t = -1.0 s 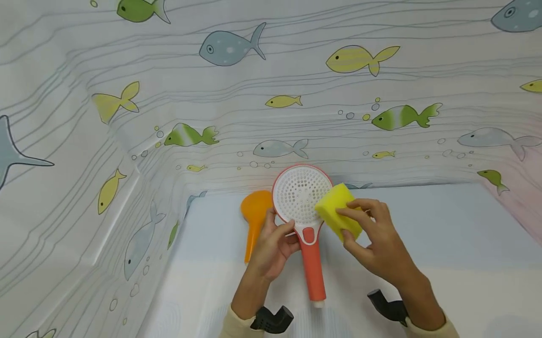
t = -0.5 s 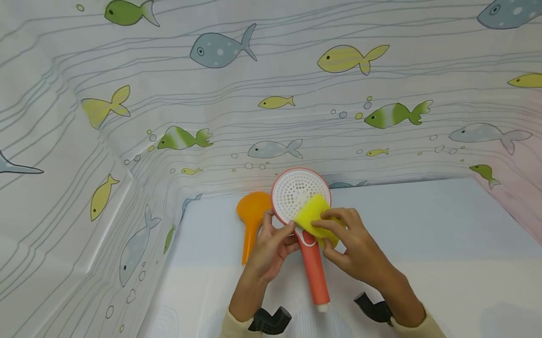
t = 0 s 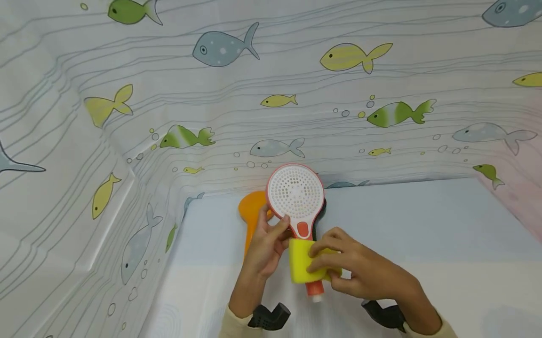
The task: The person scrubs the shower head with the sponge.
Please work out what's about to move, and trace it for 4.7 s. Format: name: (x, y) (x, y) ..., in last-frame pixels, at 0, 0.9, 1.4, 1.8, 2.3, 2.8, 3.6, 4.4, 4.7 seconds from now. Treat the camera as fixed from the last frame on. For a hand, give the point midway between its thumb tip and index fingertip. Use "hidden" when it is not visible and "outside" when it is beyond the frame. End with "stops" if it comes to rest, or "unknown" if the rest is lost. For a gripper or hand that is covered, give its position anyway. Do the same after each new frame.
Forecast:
red shower head: (301, 221) (311, 226) (304, 224) (290, 220) (298, 227) (308, 229) (289, 223) stops
yellow sponge: (312, 261) (307, 248) (304, 276) (305, 273) (321, 214) (341, 205) (314, 246) (324, 284) (308, 258)
left hand: (277, 210) (283, 210) (280, 210) (263, 205) (284, 213) (291, 216) (265, 211) (270, 207) (279, 210)
right hand: (317, 276) (302, 266) (312, 292) (310, 290) (321, 230) (342, 211) (318, 255) (331, 296) (312, 271)

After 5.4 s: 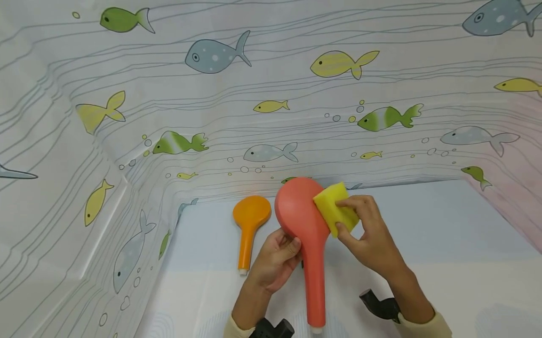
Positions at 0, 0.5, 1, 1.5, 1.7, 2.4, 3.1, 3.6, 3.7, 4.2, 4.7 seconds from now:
red shower head: (310, 238) (294, 229) (281, 226) (300, 224) (304, 226) (290, 228) (299, 229) (327, 226) (332, 226) (350, 224) (356, 225)
yellow sponge: (336, 209) (309, 244) (307, 283) (308, 235) (311, 234) (306, 285) (366, 245) (398, 226) (405, 223) (413, 220) (411, 222)
left hand: (299, 229) (279, 219) (265, 214) (284, 218) (284, 215) (268, 209) (278, 213) (307, 209) (312, 210) (334, 210) (339, 212)
right hand: (334, 219) (313, 260) (312, 298) (304, 253) (306, 252) (312, 303) (369, 253) (394, 231) (400, 229) (410, 225) (408, 226)

